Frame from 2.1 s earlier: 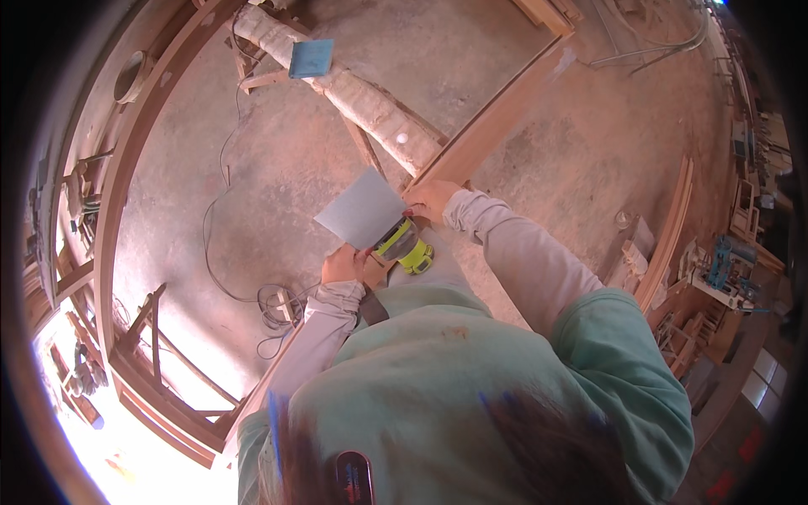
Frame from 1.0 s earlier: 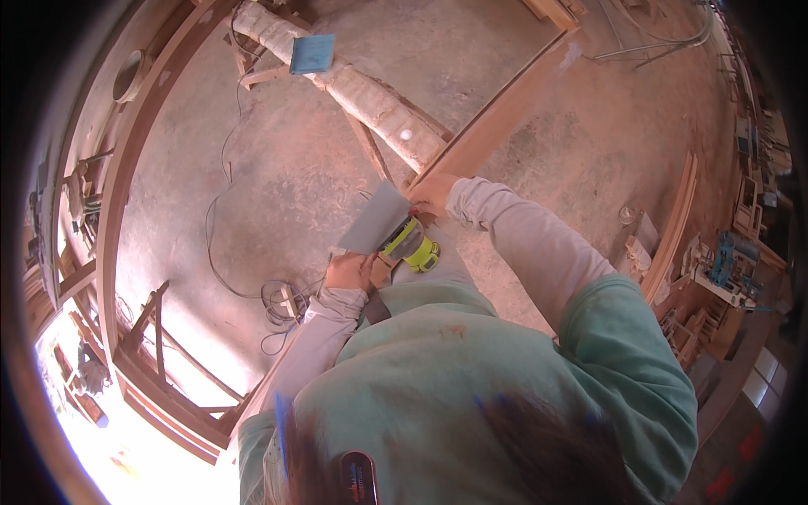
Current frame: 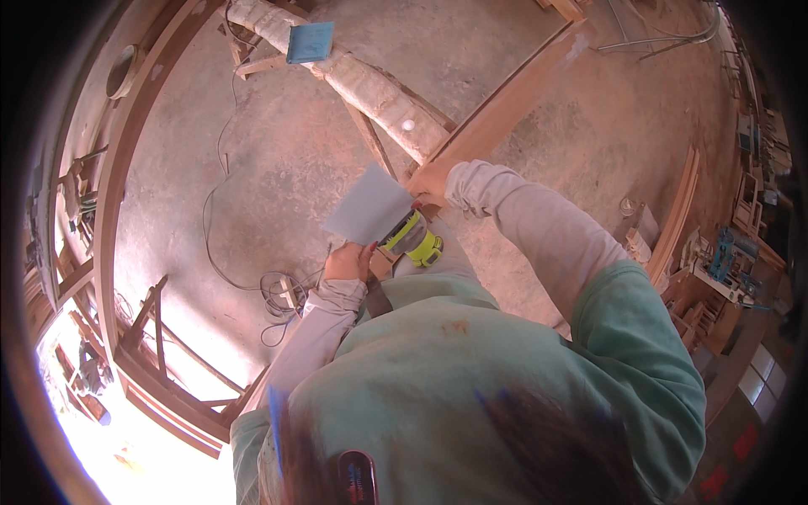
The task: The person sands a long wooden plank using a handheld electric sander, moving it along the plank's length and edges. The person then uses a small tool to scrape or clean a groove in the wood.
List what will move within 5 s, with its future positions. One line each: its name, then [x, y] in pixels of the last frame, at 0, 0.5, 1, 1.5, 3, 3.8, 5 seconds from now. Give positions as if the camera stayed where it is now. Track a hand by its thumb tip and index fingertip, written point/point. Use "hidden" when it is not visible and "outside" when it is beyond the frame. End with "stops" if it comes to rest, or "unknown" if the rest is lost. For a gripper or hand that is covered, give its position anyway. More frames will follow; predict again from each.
lime-green electric sander: [410, 237] [412, 238] [410, 237] [411, 238] [411, 237] [399, 221] [384, 261]
gray-white sandpaper sheet: [369, 206] [368, 203] [365, 197] [376, 200] [394, 207] [373, 201] [388, 228]
left hand: [374, 246]/[363, 253] [375, 245]/[367, 252] [371, 241]/[359, 241] [374, 246]/[372, 227] [400, 256]/[380, 215] [389, 237]/[364, 195] [384, 239]/[387, 224]
right hand: [417, 204]/[411, 200] [416, 206]/[416, 201] [413, 204]/[410, 184] [420, 207]/[398, 197] [430, 278]/[429, 234] [410, 254]/[427, 218] [383, 266]/[368, 269]

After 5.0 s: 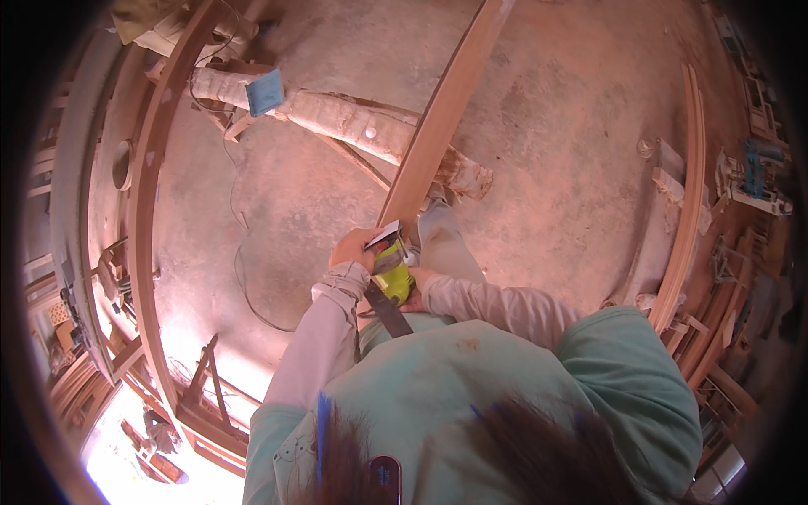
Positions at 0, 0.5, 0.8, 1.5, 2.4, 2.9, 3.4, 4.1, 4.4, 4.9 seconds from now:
left hand: [381, 246]/[380, 231] [395, 248]/[396, 239] [383, 246]/[382, 238] [379, 251]/[374, 250] [381, 251]/[377, 251] [384, 251]/[376, 252] [389, 250]/[380, 250] [388, 251]/[380, 251] [375, 254]/[371, 250] [366, 256]/[367, 253]
right hand: [394, 273]/[383, 280] [406, 258]/[384, 229] [403, 247]/[393, 239] [402, 246]/[395, 241] [414, 249]/[397, 244] [411, 250]/[398, 244] [419, 250]/[405, 243] [414, 251]/[401, 244] [398, 252]/[400, 248] [389, 251]/[395, 249]

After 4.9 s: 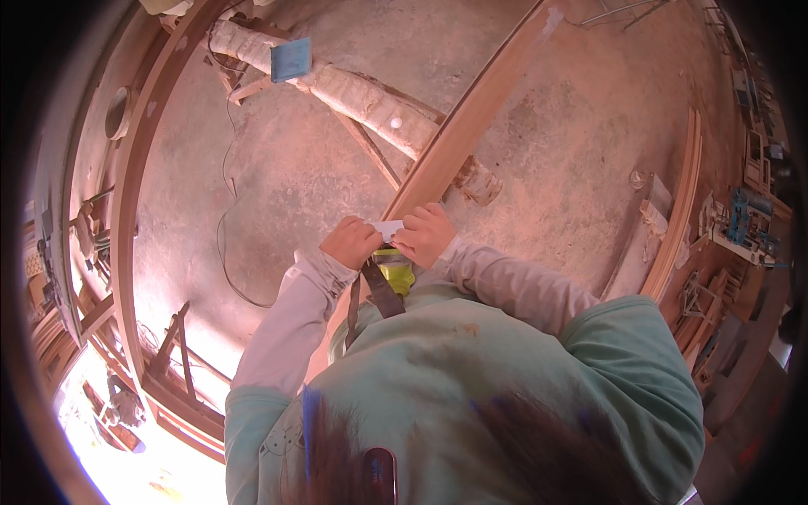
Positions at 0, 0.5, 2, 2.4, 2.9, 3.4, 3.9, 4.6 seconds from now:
left hand: [373, 246]/[374, 243] [366, 248]/[377, 238] [371, 241]/[367, 233] [377, 242]/[375, 238] [375, 242]/[373, 238] [375, 253]/[376, 242] [375, 242]/[377, 234] [379, 264]/[380, 230]
right hand: [398, 244]/[405, 243] [404, 247]/[400, 244] [415, 241]/[408, 236] [414, 243]/[410, 238] [414, 241]/[411, 237] [421, 257]/[410, 237] [411, 242]/[408, 233] [414, 254]/[415, 265]

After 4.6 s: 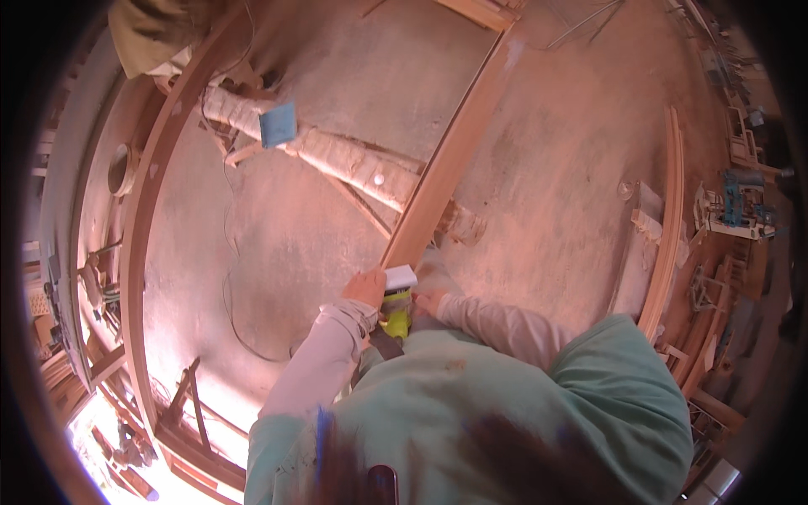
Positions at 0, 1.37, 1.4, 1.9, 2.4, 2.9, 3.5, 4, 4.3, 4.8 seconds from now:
lime-green electric sander: [396, 307] [467, 234] [471, 229] [429, 278] [325, 341] [327, 331] [327, 342] [329, 340] [317, 369] [314, 379]
left hand: [380, 311]/[378, 279] [466, 353]/[441, 332] [467, 355]/[446, 334] [432, 382]/[429, 376] [392, 404]/[388, 399] [386, 379]/[383, 375] [353, 376]/[357, 375] stops
right hand: [413, 299]/[415, 309] [473, 232]/[480, 203] [479, 225]/[487, 194] [442, 278]/[427, 241] [342, 337]/[307, 332] [346, 322]/[319, 337] [347, 332]/[325, 352] [350, 332]/[326, 351] [338, 361]/[316, 378] [334, 374]/[312, 387]

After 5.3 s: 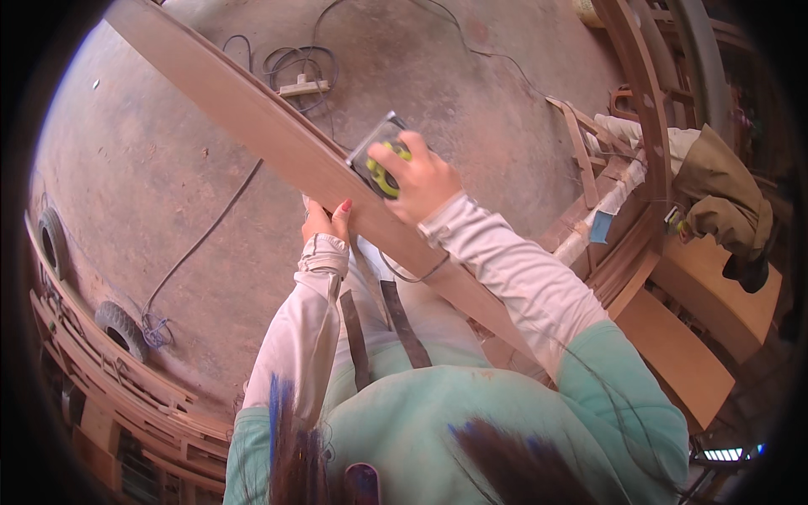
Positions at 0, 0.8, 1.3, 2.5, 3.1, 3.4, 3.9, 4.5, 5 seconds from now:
lime-green electric sander: [383, 160] [342, 122] [383, 164] [326, 114] [276, 73] [369, 151] [273, 72] [326, 112] [302, 95]
left hand: [346, 201]/[322, 194] [350, 198]/[325, 193] [352, 205]/[322, 194] [355, 209]/[325, 199] [355, 209]/[332, 201] [359, 207]/[325, 200] [355, 211]/[330, 203] [357, 210]/[327, 202] [358, 208]/[333, 207]
right hand: [386, 196]/[373, 152] [346, 155]/[332, 108] [390, 199]/[376, 155] [335, 150]/[314, 104] [281, 105]/[263, 60] [363, 192]/[357, 146] [281, 102]/[261, 57] [330, 148]/[312, 102] [307, 129]/[287, 84]

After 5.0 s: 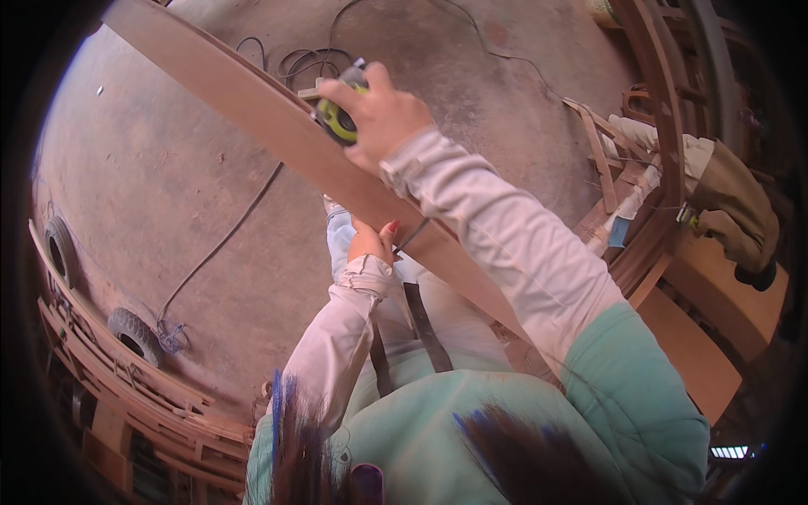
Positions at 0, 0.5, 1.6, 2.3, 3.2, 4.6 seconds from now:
lime-green electric sander: [342, 109] [404, 157] [405, 155] [447, 196] [456, 155] [454, 200]
left hand: [394, 221]/[366, 219] [392, 220]/[356, 215] [382, 215]/[346, 209] stops
right hand: [348, 145]/[327, 97] [405, 193]/[392, 150] [406, 191]/[393, 148] [443, 231]/[435, 196] [461, 184]/[464, 140] [461, 239]/[450, 200]

